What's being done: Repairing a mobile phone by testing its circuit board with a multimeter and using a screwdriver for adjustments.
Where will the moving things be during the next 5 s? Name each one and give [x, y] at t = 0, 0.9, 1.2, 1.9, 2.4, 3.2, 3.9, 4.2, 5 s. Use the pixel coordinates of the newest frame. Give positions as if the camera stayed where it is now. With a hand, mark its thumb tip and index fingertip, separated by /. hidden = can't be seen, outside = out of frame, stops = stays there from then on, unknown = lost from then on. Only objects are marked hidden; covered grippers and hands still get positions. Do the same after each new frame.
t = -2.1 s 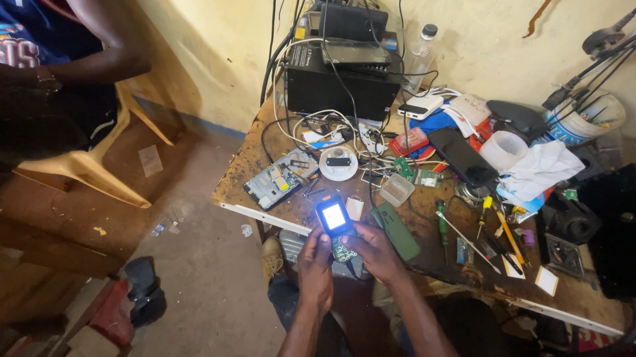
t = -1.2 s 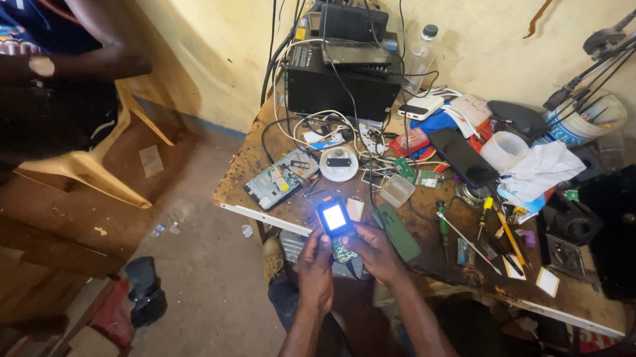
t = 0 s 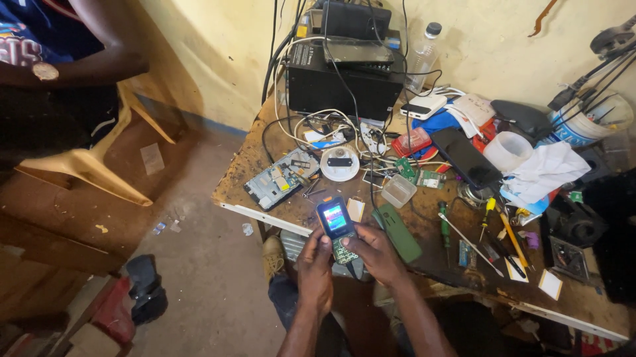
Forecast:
black charging cable: [352, 270] [352, 270] [352, 270] [352, 270] [352, 270] [352, 270] [352, 270] [352, 270] [361, 278]
left hand: [328, 238]/[332, 222] [328, 236]/[332, 222] [329, 237]/[332, 222] [328, 237]/[331, 223] [328, 237]/[332, 223] [327, 238]/[331, 223] [328, 238]/[332, 225] [335, 238]/[335, 228] [327, 238]/[327, 243]
right hand: [343, 239]/[332, 233] [343, 239]/[332, 227] [347, 234]/[334, 232] [348, 233]/[333, 233] [347, 236]/[334, 233] [343, 242]/[332, 235] [342, 241]/[334, 238] [343, 243]/[332, 233] [350, 271]/[356, 266]

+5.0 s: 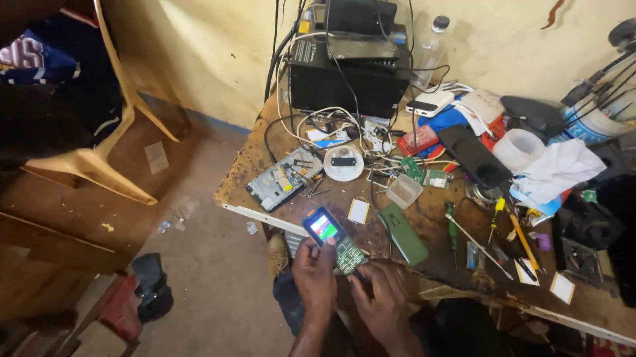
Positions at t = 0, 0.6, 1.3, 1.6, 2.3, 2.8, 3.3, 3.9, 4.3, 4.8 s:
left hand: [329, 241]/[329, 246] [329, 241]/[329, 241] [331, 242]/[329, 240] [332, 242]/[330, 243] [332, 242]/[331, 243] [330, 240]/[329, 239] [331, 240]/[330, 247] [330, 241]/[333, 243] [336, 244]/[341, 238] [333, 243]/[338, 234]
right hand: [352, 275]/[359, 269] [354, 274]/[358, 271] [357, 274]/[360, 274] [357, 275]/[359, 275] [356, 275]/[359, 274] [353, 278]/[360, 271] [351, 278]/[357, 272] [339, 251]/[340, 230] [345, 249]/[345, 232] [351, 243]/[343, 241]

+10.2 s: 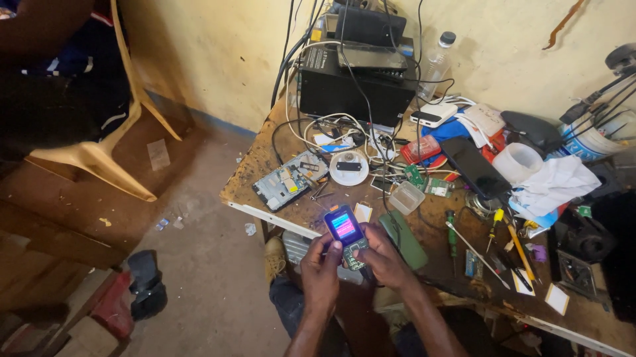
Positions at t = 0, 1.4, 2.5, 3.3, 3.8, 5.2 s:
right hand: [353, 249]/[343, 237] [350, 254]/[344, 240] [352, 256]/[341, 234] [344, 247]/[341, 237] [346, 247]/[342, 236] [415, 249]/[417, 238]

